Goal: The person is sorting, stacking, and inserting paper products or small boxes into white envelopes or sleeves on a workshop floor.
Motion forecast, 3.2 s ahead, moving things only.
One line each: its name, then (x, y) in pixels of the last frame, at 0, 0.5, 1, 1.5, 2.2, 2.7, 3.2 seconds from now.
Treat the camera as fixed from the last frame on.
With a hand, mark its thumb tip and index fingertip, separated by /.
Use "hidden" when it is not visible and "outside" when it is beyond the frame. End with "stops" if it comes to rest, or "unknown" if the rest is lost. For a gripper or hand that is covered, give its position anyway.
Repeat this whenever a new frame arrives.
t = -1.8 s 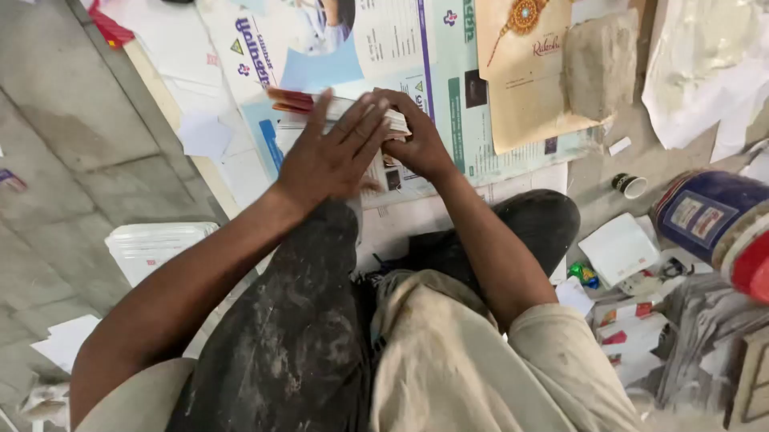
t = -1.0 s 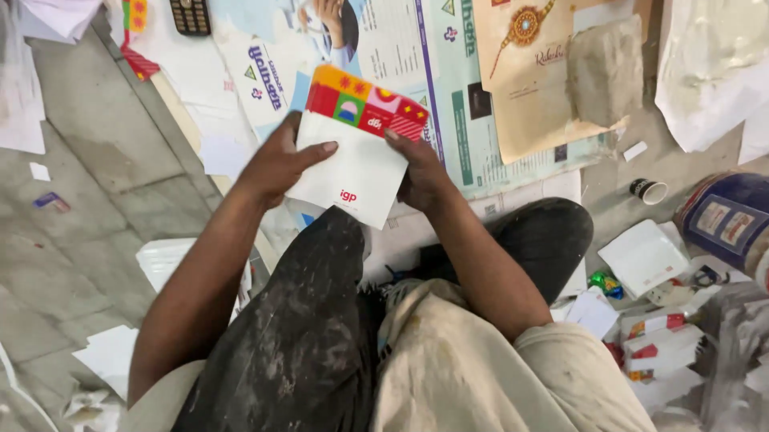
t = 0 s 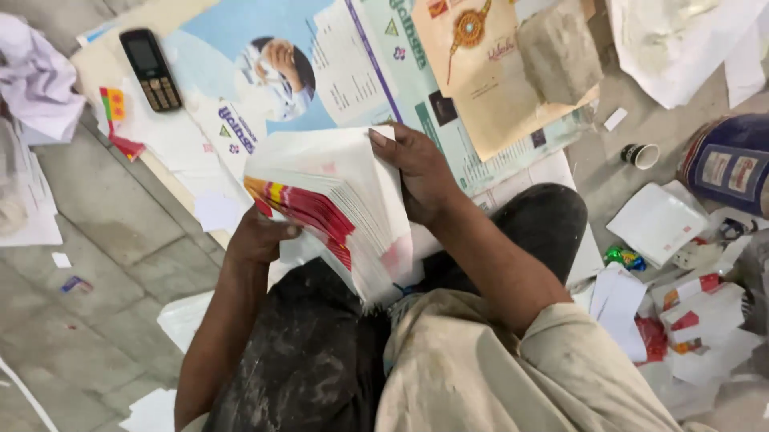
stack of white igp envelopes with colourful flaps: (336, 210) (331, 144) (313, 164) (324, 156) (320, 155) (348, 152) (328, 140)
left hand: (294, 229)/(297, 182) (297, 198)/(270, 124) (300, 195)/(270, 155) (357, 198)/(328, 152) (309, 168)/(282, 148) (323, 164)/(303, 142) (310, 165)/(288, 134)
right hand: (377, 137)/(361, 134) (390, 139)/(380, 101) (357, 176)/(346, 132) (355, 164)/(346, 137) (344, 171)/(343, 131) (351, 170)/(349, 154) (326, 166)/(317, 131)

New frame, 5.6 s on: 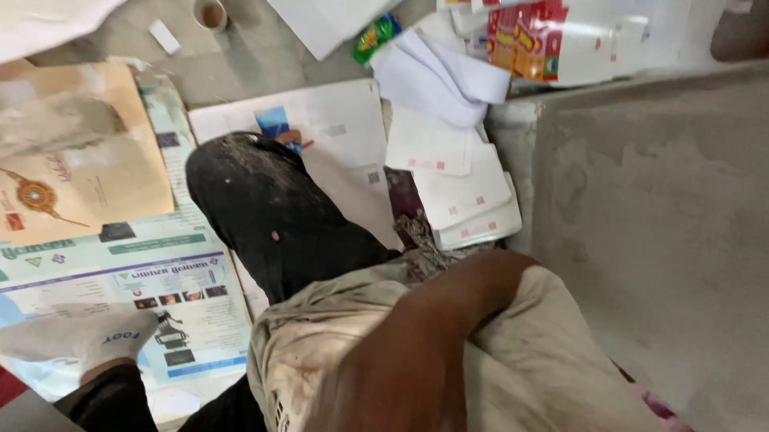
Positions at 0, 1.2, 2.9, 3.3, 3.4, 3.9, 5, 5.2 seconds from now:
stack of white igp envelopes with colourful flaps: hidden outside hidden outside outside outside (111, 416) (114, 416)
long white paper strip: (451, 72) (451, 72) (565, 141) (449, 380) (352, 377) (137, 297) (97, 287) (109, 288)
right hand: (368, 339)/(316, 283) (470, 118)/(477, 112) (579, 162)/(586, 173) outside outside (47, 303)/(42, 310) (81, 301)/(46, 291) (148, 315)/(120, 314)

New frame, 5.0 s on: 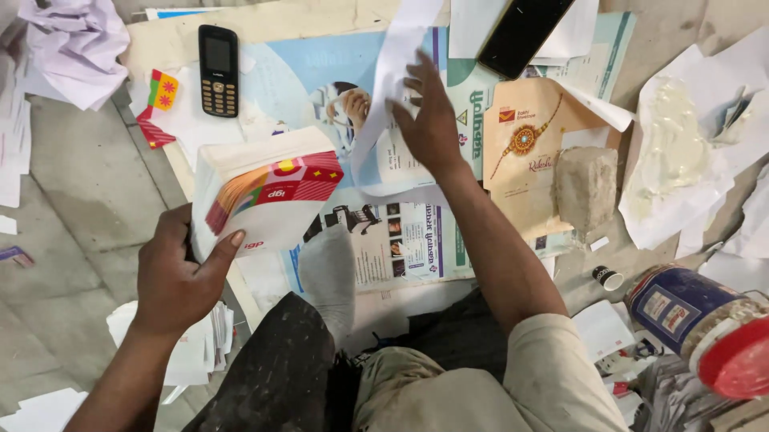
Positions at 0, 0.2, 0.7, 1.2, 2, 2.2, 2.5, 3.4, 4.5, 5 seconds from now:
stack of white igp envelopes with colourful flaps: (264, 192) (275, 202) (273, 211) (266, 220) (390, 193) (395, 190) (389, 148) (367, 149) (356, 133) (348, 140)
long white paper strip: (387, 90) (378, 95) (359, 133) (377, 179) (377, 150) (377, 150) (377, 150) (380, 67) (378, 130) (365, 138)
left hand: (238, 236)/(203, 216) (246, 242)/(215, 221) (247, 252)/(215, 231) (236, 266)/(205, 244) (373, 201)/(356, 173) (379, 197)/(359, 173) (370, 170)/(355, 149) (382, 92)/(374, 66) (522, 223)/(535, 198) (513, 220)/(534, 212)
right hand: (394, 100)/(413, 61) (364, 164)/(366, 133) (367, 205)/(352, 190) (365, 220)/(362, 153) (401, 211)/(413, 172) (404, 212)/(402, 205) (404, 183)/(411, 166) (375, 203)/(372, 181) (375, 203)/(379, 203) (372, 213)/(368, 200)

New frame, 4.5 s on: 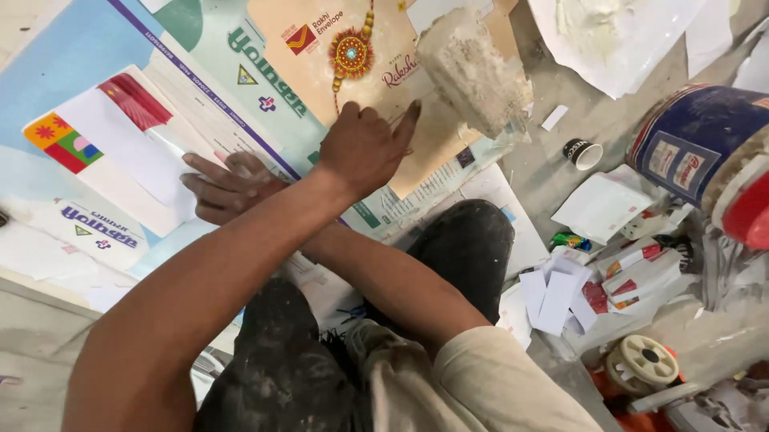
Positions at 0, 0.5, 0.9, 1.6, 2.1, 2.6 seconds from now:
stack of white igp envelopes with colourful flaps: (120, 150) (127, 158) (210, 170) (187, 155) (187, 118) (183, 107)
long white paper strip: (126, 142) (129, 155) (217, 205) (201, 203) (145, 88) (149, 79)
left hand: (405, 145)/(410, 101) (363, 169)/(386, 146) (224, 249)/(236, 232) (192, 176)/(187, 174) (162, 95)/(121, 73) (151, 56)/(123, 22)
right hand: (213, 209)/(217, 206) (221, 216)/(209, 206) (238, 191)/(231, 183) (252, 187)/(244, 185) (203, 187)/(184, 141) (175, 175)/(146, 118)

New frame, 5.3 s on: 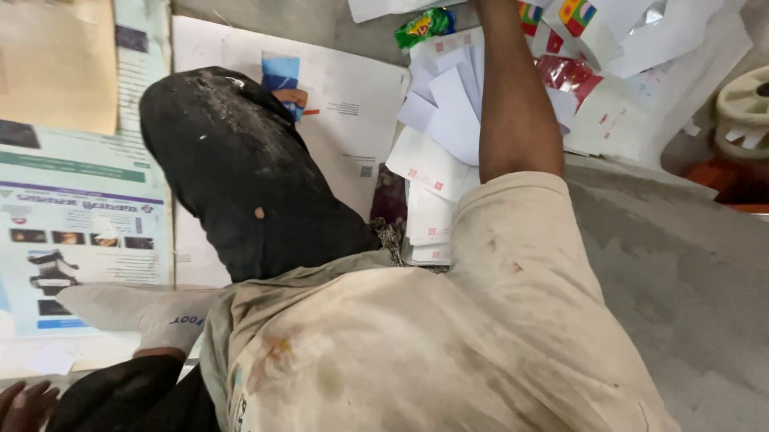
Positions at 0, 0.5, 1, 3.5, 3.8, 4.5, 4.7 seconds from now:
second stack of white envelopes with colourful flaps: (402, 7) (511, 71) outside (140, 279) (120, 296) (62, 302) (70, 305)

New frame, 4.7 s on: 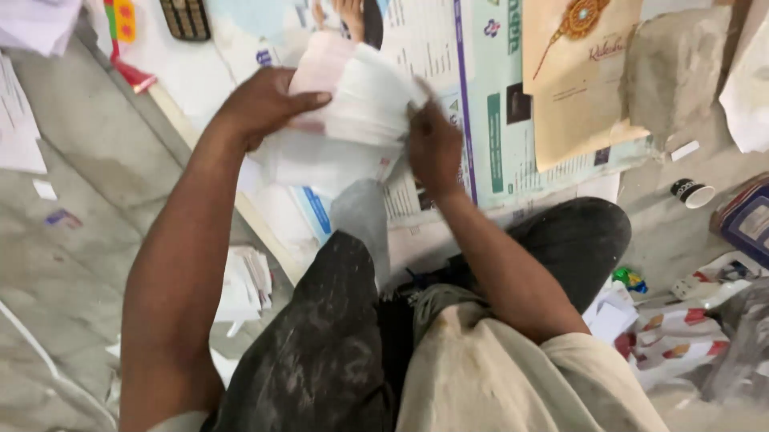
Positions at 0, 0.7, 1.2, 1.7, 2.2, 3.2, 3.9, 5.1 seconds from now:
second stack of white envelopes with colourful flaps: (342, 108) (323, 119) (335, 100) (316, 116) (367, 163) (363, 171) (332, 111) (334, 160)
left hand: (328, 99)/(313, 100) (294, 102)/(279, 118) (293, 116)/(277, 129) (292, 127)/(293, 129) (317, 207)/(334, 177) (306, 223)/(326, 186) (275, 152)/(272, 131) (319, 167)/(301, 137)
right hand: (404, 119)/(404, 117) (363, 130)/(352, 114) (349, 139)/(337, 88) (379, 113)/(387, 116) (426, 153)/(425, 124) (410, 151)/(410, 133) (367, 188)/(362, 158) (360, 157)/(375, 100)

